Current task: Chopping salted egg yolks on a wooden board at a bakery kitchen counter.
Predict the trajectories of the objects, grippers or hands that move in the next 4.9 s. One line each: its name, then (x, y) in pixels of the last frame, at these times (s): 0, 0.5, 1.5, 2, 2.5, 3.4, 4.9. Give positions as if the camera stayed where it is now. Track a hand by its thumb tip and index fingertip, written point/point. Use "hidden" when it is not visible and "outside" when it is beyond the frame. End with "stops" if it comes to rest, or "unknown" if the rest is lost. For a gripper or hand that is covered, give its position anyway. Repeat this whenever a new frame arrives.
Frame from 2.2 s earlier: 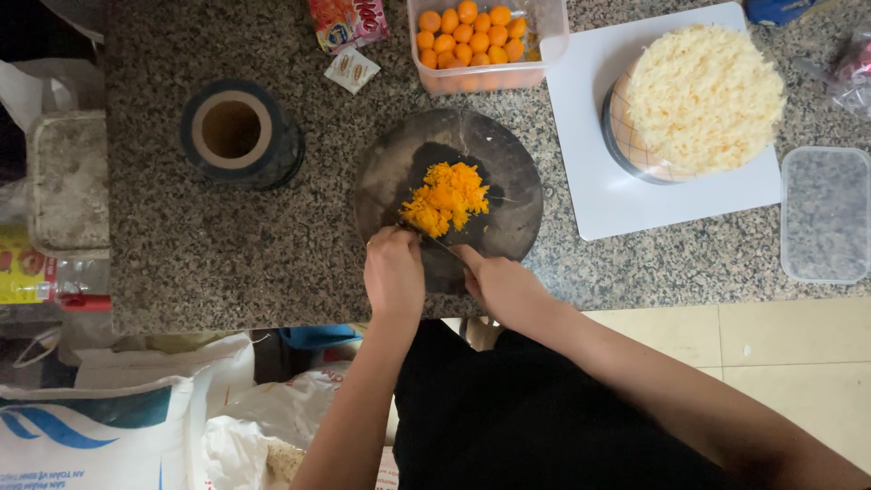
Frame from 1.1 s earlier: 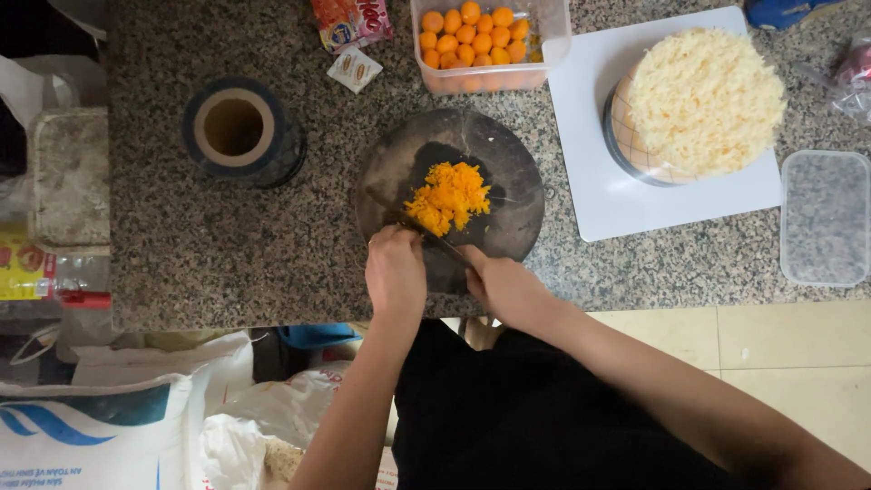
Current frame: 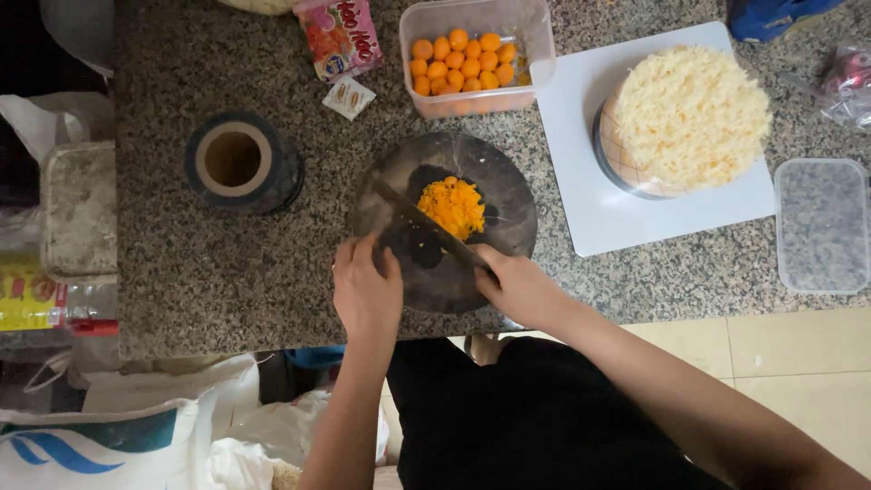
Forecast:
kitchen knife with wooden handle: (444, 237) (463, 200) (472, 194) (474, 195) (470, 188) (437, 238) (447, 254)
round orange salted egg yolk: (505, 73) (505, 73) (505, 73) (506, 53) (507, 30) (418, 254) hidden
left hand: (386, 255)/(378, 239) (388, 212)/(391, 200) (482, 58)/(476, 57) (497, 67)/(496, 75) (504, 45)/(497, 28) (377, 256)/(353, 239) (455, 191)/(404, 151)
right hand: (475, 277)/(467, 253) (487, 249)/(490, 233) (488, 223)/(488, 224) (490, 219)/(486, 221) (487, 218)/(484, 220) (479, 274)/(463, 239) (466, 285)/(456, 255)

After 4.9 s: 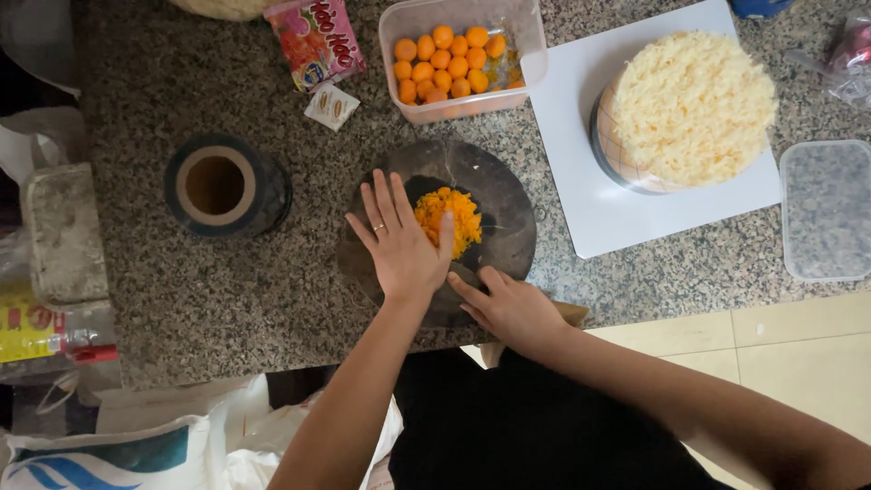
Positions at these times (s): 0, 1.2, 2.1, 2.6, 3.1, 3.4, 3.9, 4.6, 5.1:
kitchen knife with wooden handle: (444, 276) (445, 252) (430, 271) (428, 269) (430, 269) (429, 272) (427, 273) (432, 265) (428, 280)
round orange salted egg yolk: hidden (412, 273) (409, 257) stops
left hand: (449, 211)/(394, 175) (409, 275)/(410, 252) (401, 279)/(406, 274) (396, 278)/(406, 279) (397, 277)/(406, 278) (395, 279)/(407, 278) (395, 282)/(408, 280) (403, 274)/(396, 265) (395, 282)/(397, 280)
right hand: (465, 305)/(453, 276) (478, 299)/(471, 274) (472, 308)/(452, 275) (469, 298)/(450, 272) (466, 292)/(446, 267) (467, 298)/(447, 273) (465, 299)/(445, 273) (461, 289)/(452, 272) (484, 324)/(450, 282)

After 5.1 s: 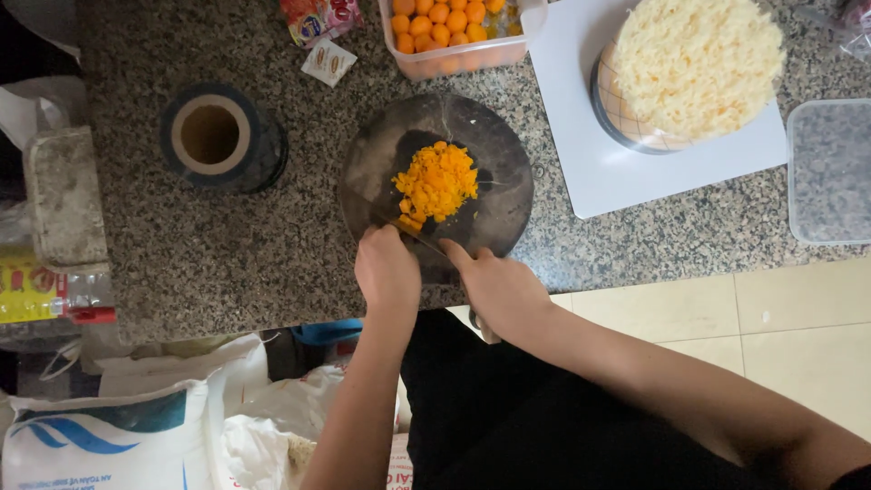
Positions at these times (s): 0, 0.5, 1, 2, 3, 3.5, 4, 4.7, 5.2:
kitchen knife with wooden handle: (427, 244) (432, 241) (442, 233) (436, 227) (436, 236) stops
left hand: (394, 245)/(396, 245) (408, 247)/(402, 245) (414, 238)/(407, 235) stops
right hand: (484, 289)/(451, 246) (488, 268)/(457, 240) (469, 255)/(461, 240) (472, 256)/(463, 236) (470, 266)/(462, 250) (467, 265)/(465, 247) (468, 269)/(468, 253) (468, 263)/(467, 252) (469, 260)/(460, 242)

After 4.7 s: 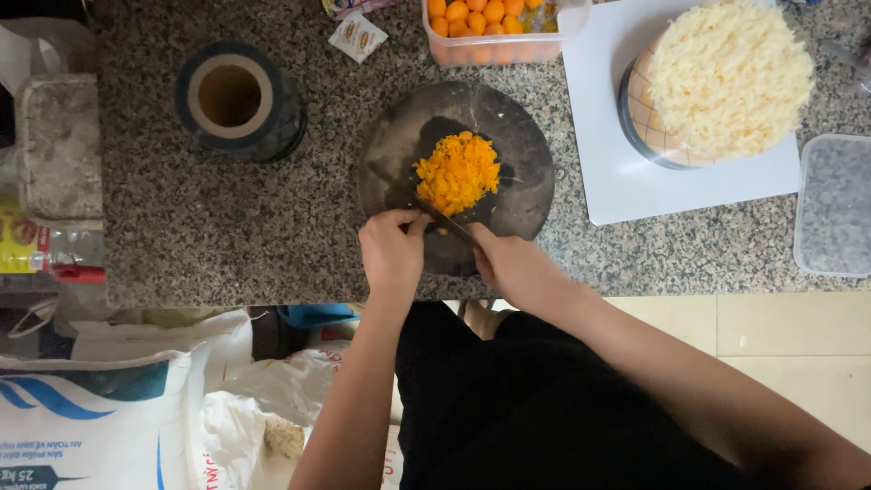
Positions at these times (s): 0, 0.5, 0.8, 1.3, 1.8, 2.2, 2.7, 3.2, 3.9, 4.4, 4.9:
kitchen knife with wooden handle: (445, 220) (444, 219) (443, 219) (441, 211) (442, 220) (441, 226) (454, 192) (476, 230) (486, 189) (483, 179) (480, 180)
pile of chopped salted egg yolk: (459, 171) (459, 171) (459, 171) (459, 171) (459, 171) (459, 171) (454, 182) (468, 168) (462, 191) stops
left hand: (424, 219)/(416, 217) (423, 218)/(417, 215) (424, 220)/(417, 217) (424, 220)/(418, 217) (424, 225)/(419, 223) (423, 226)/(416, 224) (413, 223)/(412, 210) (437, 207)/(443, 175) (441, 91)/(444, 63) (512, 19)/(508, 5) (526, 28)/(514, 19)
right hand: (479, 253)/(478, 242) (482, 250)/(474, 231) (475, 257)/(477, 245) (481, 246)/(474, 224) (479, 257)/(476, 238) (470, 254)/(468, 239) (494, 233)/(490, 210) (497, 262)/(490, 221) (508, 207)/(497, 171) (505, 194)/(493, 161) (500, 192)/(490, 159)

